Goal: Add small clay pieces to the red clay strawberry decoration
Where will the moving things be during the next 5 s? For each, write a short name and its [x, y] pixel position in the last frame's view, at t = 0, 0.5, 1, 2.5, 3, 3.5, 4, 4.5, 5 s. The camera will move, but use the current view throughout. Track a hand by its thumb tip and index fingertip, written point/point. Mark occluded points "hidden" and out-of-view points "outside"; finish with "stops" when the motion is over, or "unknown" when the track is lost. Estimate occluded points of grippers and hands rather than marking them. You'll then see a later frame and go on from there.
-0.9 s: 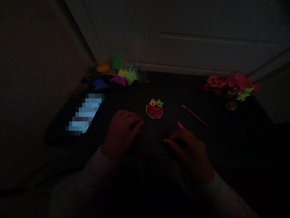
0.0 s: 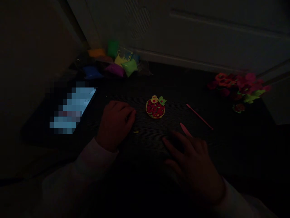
left hand: [135, 112]/[134, 112] [135, 111]/[134, 112] [137, 116]/[137, 115] [123, 120]/[116, 101] [117, 119]/[111, 103] stops
right hand: [167, 156]/[164, 139] [182, 147]/[177, 133] [182, 133]/[183, 131] [155, 124]/[160, 129] [151, 130]/[156, 135] [147, 131]/[153, 137] [154, 125]/[163, 135] [144, 129]/[152, 135] [145, 128]/[152, 133]

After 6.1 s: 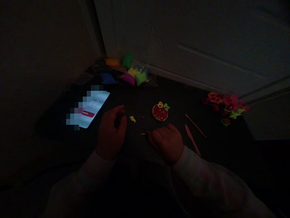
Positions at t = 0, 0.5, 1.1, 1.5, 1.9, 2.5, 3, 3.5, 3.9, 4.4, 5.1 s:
left hand: [125, 117]/[123, 106] [127, 117]/[127, 109] [128, 118]/[129, 110] stops
right hand: [150, 132]/[155, 138] [178, 142]/[175, 137] [174, 157]/[171, 145] [169, 163]/[169, 146] [169, 163]/[169, 146] [178, 159]/[174, 143] [174, 159]/[174, 145] [182, 167]/[180, 152] [178, 165]/[176, 150] [173, 164]/[173, 147] [184, 161]/[182, 145]

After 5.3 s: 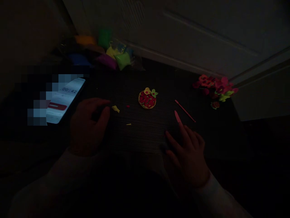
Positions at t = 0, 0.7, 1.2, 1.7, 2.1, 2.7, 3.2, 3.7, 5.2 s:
tiny red clay strip: hidden hidden hidden hidden [166, 130] hidden hidden hidden [165, 147]
left hand: [109, 107]/[108, 101] [107, 108]/[107, 101] [109, 107]/[109, 101] [108, 107]/[109, 101] [109, 108]/[109, 101] [131, 129]/[136, 123] [129, 131]/[133, 125] [132, 132]/[137, 127] [158, 155]/[162, 153]
right hand: [165, 150]/[165, 136] [164, 150]/[164, 135] [162, 149]/[162, 134] [166, 147]/[164, 132] [173, 133]/[170, 129] [167, 135]/[164, 126] [161, 148]/[163, 130] [179, 135]/[177, 123] [175, 158]/[174, 149]

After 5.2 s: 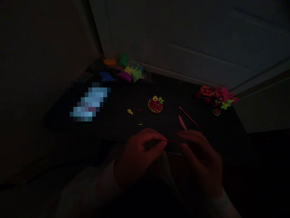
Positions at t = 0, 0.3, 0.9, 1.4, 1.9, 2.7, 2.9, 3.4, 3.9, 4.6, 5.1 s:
tiny red clay strip: [171, 142] [170, 145] [167, 140] [165, 140] [165, 140] [166, 142] [166, 142] [167, 143] [169, 142] [168, 144] [166, 145]
left hand: [166, 143]/[168, 143] [163, 146]/[167, 144] [165, 142]/[169, 141] [166, 140]/[164, 141] [165, 141]/[163, 142] [168, 148]/[169, 146] [169, 149]/[170, 145] [165, 146]/[167, 146] [165, 148]/[164, 142] [163, 148]/[165, 144] [164, 146]/[166, 146]
right hand: [179, 146]/[178, 138] [180, 154]/[176, 146] [170, 144]/[170, 144] [168, 143]/[168, 143] [166, 144]/[167, 143] [171, 149]/[170, 144] [170, 149]/[169, 143] [170, 148]/[168, 144] [170, 145]/[169, 146] [169, 145]/[169, 146] [167, 146]/[167, 146]

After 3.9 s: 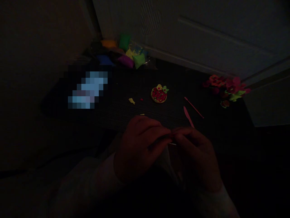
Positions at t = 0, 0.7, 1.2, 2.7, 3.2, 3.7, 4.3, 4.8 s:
tiny red clay strip: [173, 133] [172, 136] [169, 136] [167, 134] [167, 131] [171, 102] [164, 102] [164, 102]
left hand: [169, 139]/[168, 132] [167, 139]/[169, 135] [168, 137]/[170, 137] [167, 135]/[168, 136] [168, 132]/[168, 133] [161, 104]/[161, 101] [163, 102]/[163, 99] [163, 102]/[163, 100]
right hand: [175, 136]/[173, 137] [173, 136]/[174, 138] [171, 137]/[171, 137] [172, 134]/[168, 132] [170, 131]/[168, 131] [174, 102]/[173, 103] [167, 102]/[166, 104] [166, 102]/[165, 104]

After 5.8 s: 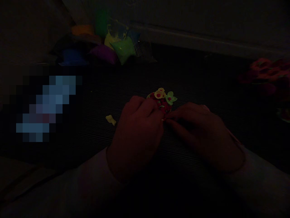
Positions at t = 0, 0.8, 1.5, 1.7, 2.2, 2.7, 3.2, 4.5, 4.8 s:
red clay strawberry decoration with flowers: [160, 104] [160, 104] [156, 106] [156, 106] [152, 108] [154, 108] stops
left hand: [163, 121]/[161, 119] [163, 121]/[162, 118] [141, 120]/[142, 109] [107, 123]/[111, 105] [133, 123]/[137, 112] [143, 118]/[148, 115] [146, 119]/[150, 115] [143, 117]/[150, 113] [146, 117]/[150, 114]
right hand: [169, 122]/[164, 121] [170, 122]/[165, 121] [202, 106]/[203, 99] [191, 112]/[192, 100] [177, 118]/[179, 106] [178, 118]/[178, 105] [177, 119]/[177, 105] stops

